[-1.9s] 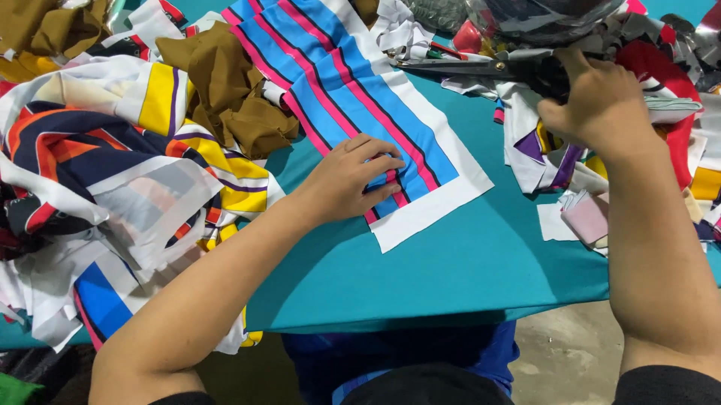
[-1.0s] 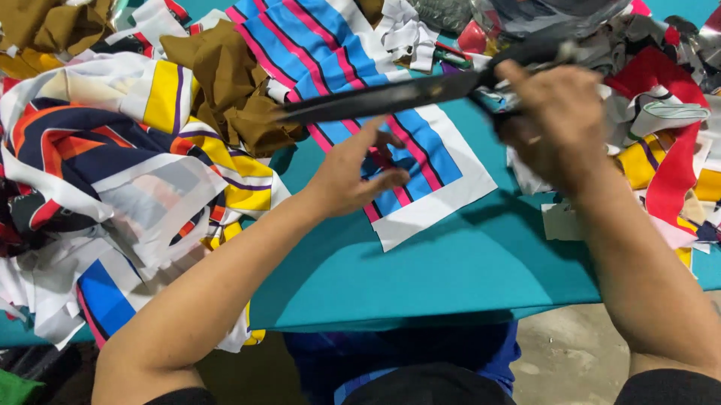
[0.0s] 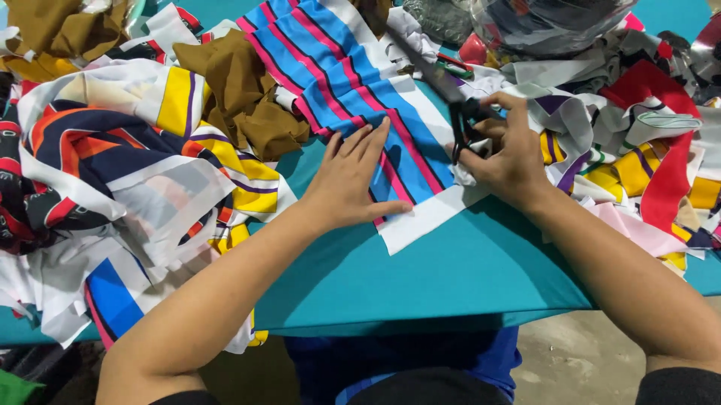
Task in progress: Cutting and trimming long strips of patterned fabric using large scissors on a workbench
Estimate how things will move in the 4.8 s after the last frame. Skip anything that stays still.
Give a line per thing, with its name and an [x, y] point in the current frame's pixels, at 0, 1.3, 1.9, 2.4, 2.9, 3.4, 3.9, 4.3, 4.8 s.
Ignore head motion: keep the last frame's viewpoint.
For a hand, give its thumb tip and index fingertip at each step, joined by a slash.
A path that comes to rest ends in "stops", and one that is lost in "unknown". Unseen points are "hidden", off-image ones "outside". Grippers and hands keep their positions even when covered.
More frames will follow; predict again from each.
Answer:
large black scissors: [453, 94] [438, 94] [416, 118] [485, 85] [463, 84] [449, 95] [458, 93] [449, 121] [414, 168]
blue and pink striped fabric: [360, 107] [345, 92] [341, 88] [354, 82] [355, 82] [351, 82] [347, 79] [330, 61] [320, 57]
left hand: [412, 209]/[391, 121] [376, 165]/[353, 170] [394, 152]/[375, 99] [423, 134]/[432, 127] [421, 124]/[419, 83] [407, 137]/[415, 112] [391, 130]/[405, 109] [351, 95]/[350, 61] [323, 82]/[298, 44]
right hand: [454, 149]/[483, 101] [435, 157]/[455, 113] [425, 171]/[435, 122] [453, 140]/[477, 94] [453, 145]/[474, 103] [437, 155]/[456, 112] [443, 158]/[460, 117] [475, 177]/[436, 134] [461, 201]/[414, 183]

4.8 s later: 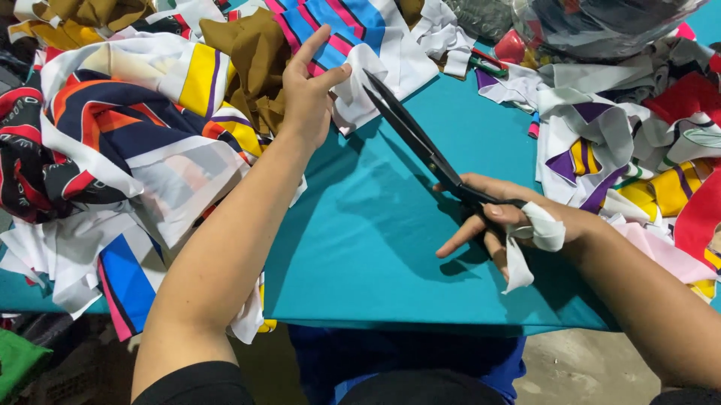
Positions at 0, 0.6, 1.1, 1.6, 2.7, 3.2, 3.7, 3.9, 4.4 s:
left hand: [351, 69]/[329, 27] [374, 87]/[363, 37] [394, 109]/[388, 52] [386, 89]/[388, 57] [398, 108]/[382, 45] [407, 117]/[390, 49] [399, 104]/[387, 44] [389, 90]/[385, 44] [404, 108]/[387, 41]
right hand: [489, 209]/[438, 184] [470, 216]/[425, 195] [470, 232]/[432, 213] [470, 226]/[427, 206] [451, 236]/[429, 207] [452, 236]/[432, 209] [446, 234]/[430, 208] [447, 236]/[430, 209] [460, 233]/[433, 205]

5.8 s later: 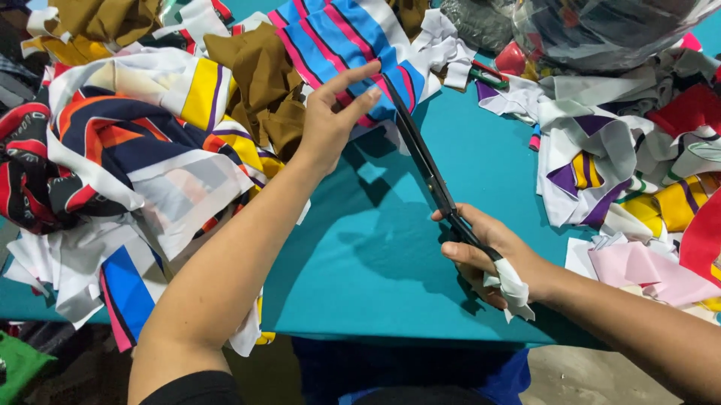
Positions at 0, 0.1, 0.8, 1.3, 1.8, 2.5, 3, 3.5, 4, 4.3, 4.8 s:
left hand: [377, 90]/[378, 65] [385, 100]/[383, 68] [399, 126]/[386, 63] [399, 130]/[385, 62] [402, 132]/[379, 61] [408, 143]/[382, 63] [401, 121]/[385, 60] [390, 108]/[384, 69] [397, 118]/[383, 62] [398, 123]/[384, 63] [400, 127]/[383, 62]

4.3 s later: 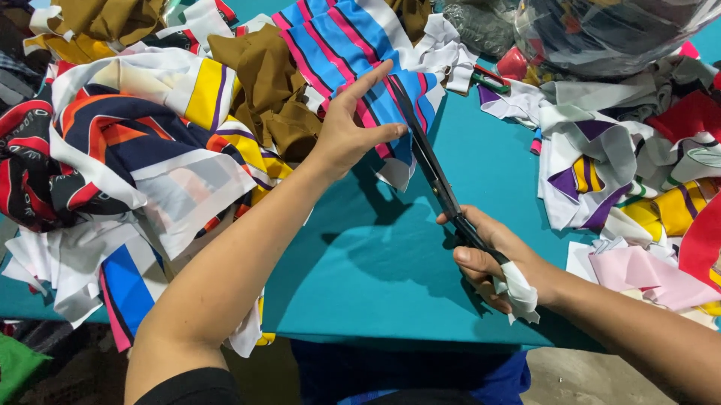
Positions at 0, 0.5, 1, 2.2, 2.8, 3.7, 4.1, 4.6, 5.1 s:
large black scissors: [444, 195] [440, 194] [441, 194] [440, 194] [441, 195] [532, 128] [529, 134] [526, 148] [526, 148]
blue and pink striped fabric: [360, 63] [359, 66] [357, 67] [357, 69] [358, 68] [365, 80] stops
left hand: [403, 126]/[390, 65] [405, 129]/[389, 64] [410, 138]/[386, 62] [408, 135]/[396, 66] [408, 135]/[395, 65] [385, 103]/[392, 82] [395, 117]/[407, 101] [398, 122]/[409, 110] [400, 127]/[413, 115]
right hand: [459, 254]/[436, 224] [448, 251]/[432, 226] [453, 255]/[435, 225] [458, 257]/[436, 225] [447, 256]/[433, 224] [536, 199]/[563, 115] [555, 201]/[560, 134] [532, 195]/[545, 127] [532, 196]/[537, 182]

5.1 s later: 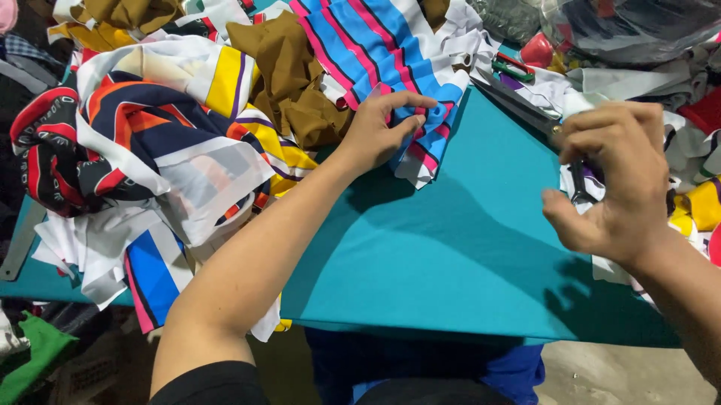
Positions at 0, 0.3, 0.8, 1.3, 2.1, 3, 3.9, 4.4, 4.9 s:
blue and pink striped fabric: [389, 72] [389, 72] [390, 69] [415, 87] [413, 99] [418, 135] [415, 103] [439, 90] [450, 98]
left hand: [422, 117]/[436, 104] [423, 116]/[437, 105] [437, 118]/[426, 66] [497, 184]/[499, 104] [375, 100]/[378, 90] [394, 70]/[386, 61] [393, 117]/[374, 98] [421, 134]/[380, 149] [452, 150]/[439, 145]
right hand: [561, 186]/[566, 173] [513, 187]/[508, 177] [483, 144]/[494, 174] [468, 172]/[482, 130] [480, 144]/[503, 142] [461, 182]/[461, 177] [464, 168]/[459, 143] [519, 125]/[512, 108] [508, 161]/[511, 72]

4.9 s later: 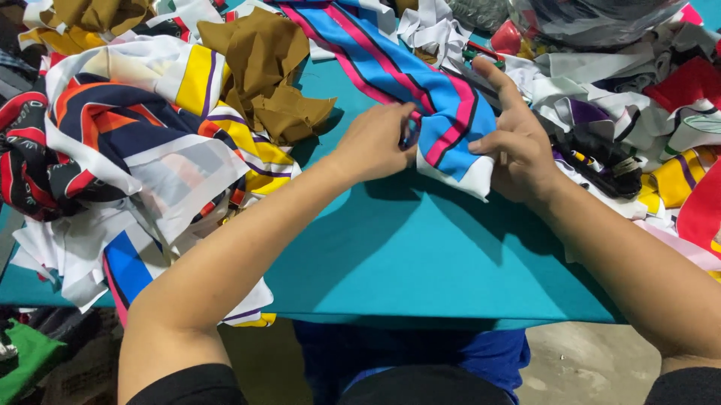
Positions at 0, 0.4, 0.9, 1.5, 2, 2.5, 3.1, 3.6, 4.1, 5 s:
large black scissors: [557, 135] [557, 135] [557, 135] [557, 135] [557, 135] [557, 135] [557, 135] [557, 135] [520, 112] [390, 136]
blue and pink striped fabric: [417, 88] [419, 93] [399, 107] [407, 116] [415, 121] [414, 120] [410, 115] [408, 105] [414, 112] [414, 112]
left hand: [424, 139]/[412, 135] [419, 109]/[422, 103] [386, 168]/[393, 167] [397, 130]/[389, 124] [403, 144]/[403, 126] [399, 142]/[399, 135] [402, 119]/[399, 111] [426, 211]/[436, 139] [423, 184]/[429, 113] [423, 123]/[424, 127]
right hand: [472, 147]/[473, 59] [486, 139]/[485, 53] [495, 131]/[471, 98] [470, 133]/[470, 107] [474, 117]/[487, 88] [473, 116]/[486, 86] [459, 148]/[454, 138] [467, 143]/[456, 97] [502, 125]/[516, 95] [436, 158]/[427, 134]

